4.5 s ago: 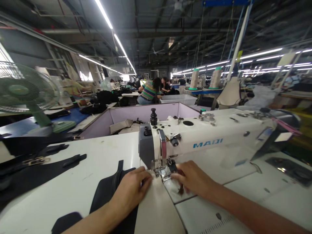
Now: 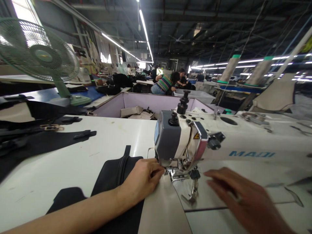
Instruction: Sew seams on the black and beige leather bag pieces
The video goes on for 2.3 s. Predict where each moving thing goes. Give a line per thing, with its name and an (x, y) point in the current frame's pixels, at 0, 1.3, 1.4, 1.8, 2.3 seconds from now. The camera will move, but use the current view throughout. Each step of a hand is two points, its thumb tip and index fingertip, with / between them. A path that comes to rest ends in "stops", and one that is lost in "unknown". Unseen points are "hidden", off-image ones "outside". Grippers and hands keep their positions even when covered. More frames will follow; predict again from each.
beige leather bag panel with metal clasp: (163, 211) (162, 209) (162, 209) (166, 217) (169, 223)
left hand: (162, 171)/(164, 178) (165, 171)/(171, 173) (165, 174)/(168, 174) (168, 203)/(169, 192) (169, 207)/(175, 181)
right hand: (208, 184)/(205, 177) (171, 169)/(173, 175) (172, 171)/(174, 178) (204, 177)/(202, 180) (202, 197)/(192, 193)

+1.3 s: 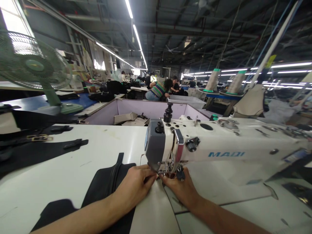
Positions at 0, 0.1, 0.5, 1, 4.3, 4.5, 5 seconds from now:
beige leather bag panel with metal clasp: (154, 213) (153, 213) (156, 219) (159, 225) hidden hidden hidden
left hand: (156, 175)/(162, 178) (156, 178)/(160, 178) (159, 205)/(160, 195) (160, 210)/(166, 185) unknown
right hand: (163, 174)/(164, 180) (164, 175)/(166, 182) (190, 178)/(189, 180) (191, 198)/(182, 195) outside outside (152, 227)/outside

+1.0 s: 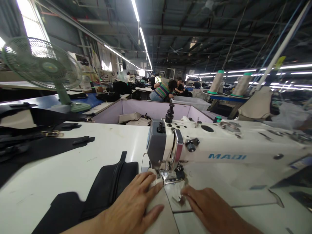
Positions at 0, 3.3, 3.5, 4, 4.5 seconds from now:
beige leather bag panel with metal clasp: (158, 222) hidden hidden outside outside
right hand: (191, 199)/(182, 196) outside outside (151, 222)/outside (150, 232)/outside

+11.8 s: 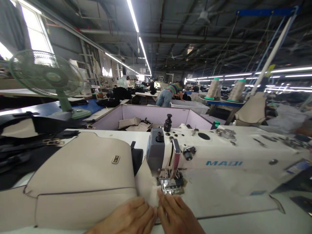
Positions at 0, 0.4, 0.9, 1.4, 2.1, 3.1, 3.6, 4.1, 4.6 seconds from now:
beige leather bag panel with metal clasp: (80, 185) (84, 182) (90, 173) (91, 169) (93, 166) (92, 168) stops
right hand: (160, 208)/(158, 204) (166, 210)/(158, 200) (169, 201)/(159, 192) (170, 201)/(156, 188) (168, 199)/(155, 187) (168, 199)/(156, 190) (170, 201)/(156, 191) (170, 202)/(156, 192) (170, 199)/(158, 196)

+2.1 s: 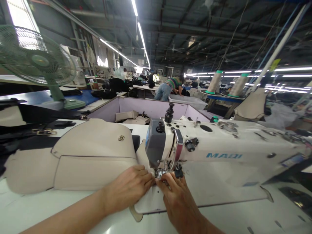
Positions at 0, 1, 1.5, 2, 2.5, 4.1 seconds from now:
beige leather bag panel with metal clasp: (88, 157) (86, 159) (86, 159) (86, 159) (85, 159) outside
left hand: (151, 186)/(150, 187) (152, 183)/(149, 187) (152, 181)/(150, 184) (152, 180)/(150, 182) (152, 180)/(150, 181) (69, 174)/(55, 170)
right hand: (165, 190)/(153, 179) (165, 190)/(154, 181) (167, 191)/(154, 182) (168, 192)/(153, 183) (168, 190)/(156, 187) (117, 226)/(120, 224)

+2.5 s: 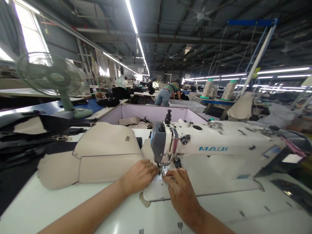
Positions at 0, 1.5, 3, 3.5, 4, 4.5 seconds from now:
beige leather bag panel with metal clasp: (101, 157) (43, 210) (106, 180) (110, 177) stops
left hand: (156, 174)/(155, 175) (103, 159)/(90, 159) (151, 180)/(155, 181) (153, 181)/(160, 179) (153, 182)/(160, 179) (151, 181)/(159, 182)
right hand: (170, 181)/(160, 178) (132, 204)/(134, 203) (156, 202)/(151, 194) (157, 201)/(152, 194) (159, 199)/(153, 192) (157, 200)/(150, 193)

